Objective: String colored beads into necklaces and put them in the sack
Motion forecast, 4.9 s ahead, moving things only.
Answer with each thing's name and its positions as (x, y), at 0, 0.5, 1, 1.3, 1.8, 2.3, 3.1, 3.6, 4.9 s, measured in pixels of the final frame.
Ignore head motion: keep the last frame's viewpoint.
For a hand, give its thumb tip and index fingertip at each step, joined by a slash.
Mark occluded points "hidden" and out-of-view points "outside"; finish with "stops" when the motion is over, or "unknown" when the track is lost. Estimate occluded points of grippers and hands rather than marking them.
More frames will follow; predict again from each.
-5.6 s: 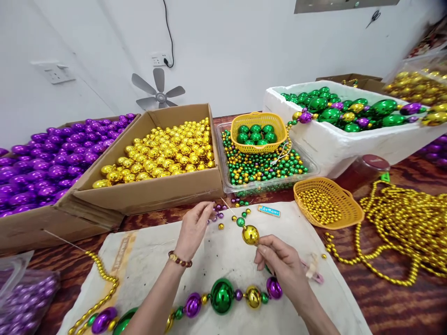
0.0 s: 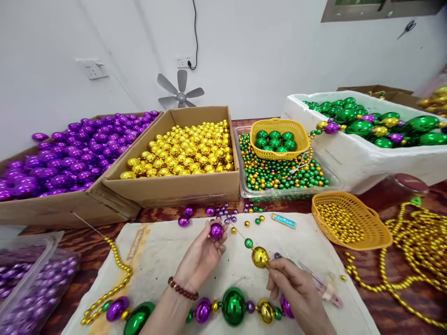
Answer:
large gold bead: (261, 257) (261, 266) (258, 265) (253, 264) (262, 262) (256, 263) (250, 260) (255, 261) (259, 262)
small green bead: (249, 243) (249, 252) (246, 251) (243, 249) (253, 247) (247, 248) (243, 245) (251, 248) (248, 249)
large purple bead: (217, 231) (220, 227) (220, 220) (220, 218) (226, 215) (225, 215) (233, 225) (248, 235) (238, 239)
small gold bead: (233, 230) (233, 230) (233, 230) (233, 230) (233, 230) hidden hidden hidden (222, 219)
long threading needle: (242, 236) (242, 245) (238, 242) (235, 240) (245, 236) (239, 237) (239, 238) hidden (229, 229)
left hand: (213, 224)/(219, 220) (219, 223)/(222, 217) (216, 213)/(223, 211) (216, 212)/(224, 209) (219, 208)/(228, 206) (218, 208)/(227, 207) (233, 227)/(232, 209) (246, 234)/(247, 218) (220, 219)/(223, 212)
right hand: (273, 269)/(268, 276) (276, 278)/(270, 282) (272, 277)/(269, 285) (271, 277)/(265, 282) (279, 276)/(275, 281) (272, 279)/(266, 284) (263, 271)/(256, 278) (265, 268)/(264, 276) (270, 271)/(270, 283)

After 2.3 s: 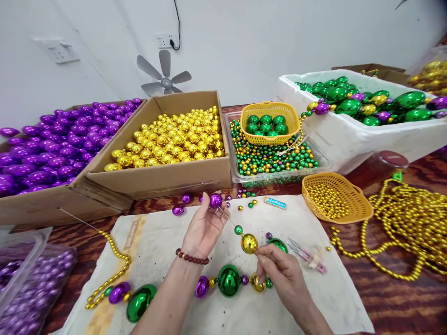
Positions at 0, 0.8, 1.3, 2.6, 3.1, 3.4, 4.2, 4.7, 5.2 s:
large gold bead: (249, 243) (243, 241) (247, 242) (252, 242) (247, 239) (243, 235) (267, 256) stops
small green bead: (238, 230) (234, 227) (242, 230) (240, 231) (237, 229) (242, 234) (256, 249) stops
large purple bead: (216, 200) (223, 209) (238, 217) (231, 222) (227, 220) (231, 226) (238, 239) (244, 242) (248, 245)
small gold bead: hidden hidden hidden (213, 204) (217, 211) (226, 219) (243, 226) (251, 229) (245, 238)
long threading needle: (230, 221) (230, 221) hidden (221, 213) (220, 213) (220, 213) (224, 206) outside (249, 98)
left hand: (208, 194)/(217, 193) (222, 210)/(221, 194) (235, 216)/(237, 201) (210, 204)/(213, 198) (215, 208)/(219, 204) (214, 205)/(218, 207) (198, 204)/(209, 197) (258, 236)/(265, 230) (252, 246)/(252, 229)
right hand: (261, 255)/(256, 259) (253, 248)/(247, 255) (255, 246)/(255, 253) (260, 248)/(260, 258) (254, 243)/(252, 250) (259, 237)/(255, 238) (243, 216)/(241, 226) (286, 135)/(277, 148) (248, 155)/(242, 165)

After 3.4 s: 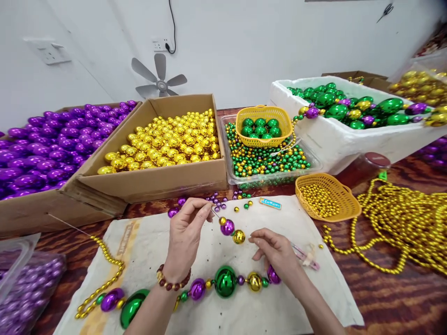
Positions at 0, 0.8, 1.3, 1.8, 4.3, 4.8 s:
large gold bead: (239, 236) (262, 256) stops
small green bead: (238, 235) (252, 250) stops
large purple bead: (227, 227) (234, 239) (240, 243) (244, 245) stops
small gold bead: (222, 221) (239, 227) (247, 231) (241, 239) (234, 240) (234, 240)
long threading needle: (216, 214) (220, 207) (339, 20) (242, 105) (215, 198) (219, 199)
multicolored bead necklace: (225, 280) (224, 286) (225, 292) (222, 296) (215, 298) (215, 299)
left hand: (210, 207)/(214, 208) (194, 205)/(205, 198) (254, 237)/(260, 230) (248, 246)/(247, 230) outside outside
right hand: (254, 237)/(250, 238) (239, 216)/(237, 226) (276, 138)/(269, 151) (242, 157)/(236, 167) (223, 231)/(219, 231) (227, 233)/(223, 233)

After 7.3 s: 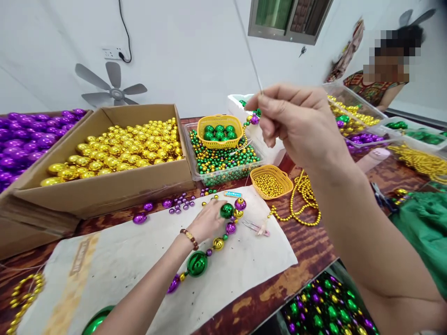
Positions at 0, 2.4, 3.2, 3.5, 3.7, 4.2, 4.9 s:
large gold bead: (238, 212) (264, 217) (230, 222) stops
large purple bead: (240, 204) (276, 213) (213, 226) stops
long threading needle: (249, 47) hidden (175, 104) (132, 122) (152, 149) (170, 166) (158, 165)
multicolored bead necklace: (197, 263) (223, 247) (214, 233) (180, 246) (172, 251) (180, 255) (185, 255)
left hand: (227, 218)/(232, 203) (243, 228)/(241, 209) (204, 237)/(206, 237) (177, 221)/(182, 213) (166, 212)/(174, 202) (181, 210)/(188, 206) (186, 220)/(191, 216)
right hand: (263, 94)/(251, 106) (382, 59)/(364, 64) (171, 111)/(164, 124) (160, 165)/(153, 173) (170, 179)/(164, 186) (179, 189)/(175, 195) (175, 194)/(170, 195)

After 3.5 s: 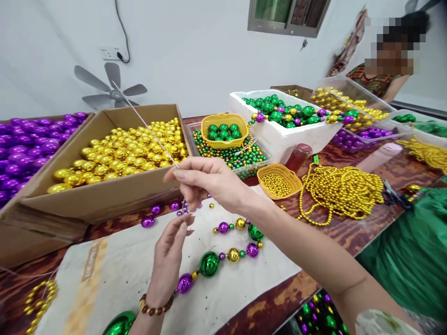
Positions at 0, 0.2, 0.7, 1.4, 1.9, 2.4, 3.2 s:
long threading needle: (145, 125) (163, 153) (180, 169) (168, 169) (189, 157) (191, 157) (225, 210)
left hand: (188, 225)/(192, 217) (177, 216)/(184, 205) (193, 214)/(199, 210) (197, 224)/(201, 219) (196, 216)/(201, 217) (196, 227)/(201, 223) (177, 221)/(179, 218)
right hand: (175, 171)/(168, 180) (183, 184)/(177, 191) (191, 193)/(186, 199) (187, 199)/(182, 200) (199, 177)/(194, 180) (203, 174)/(198, 178) (232, 232)/(226, 230)

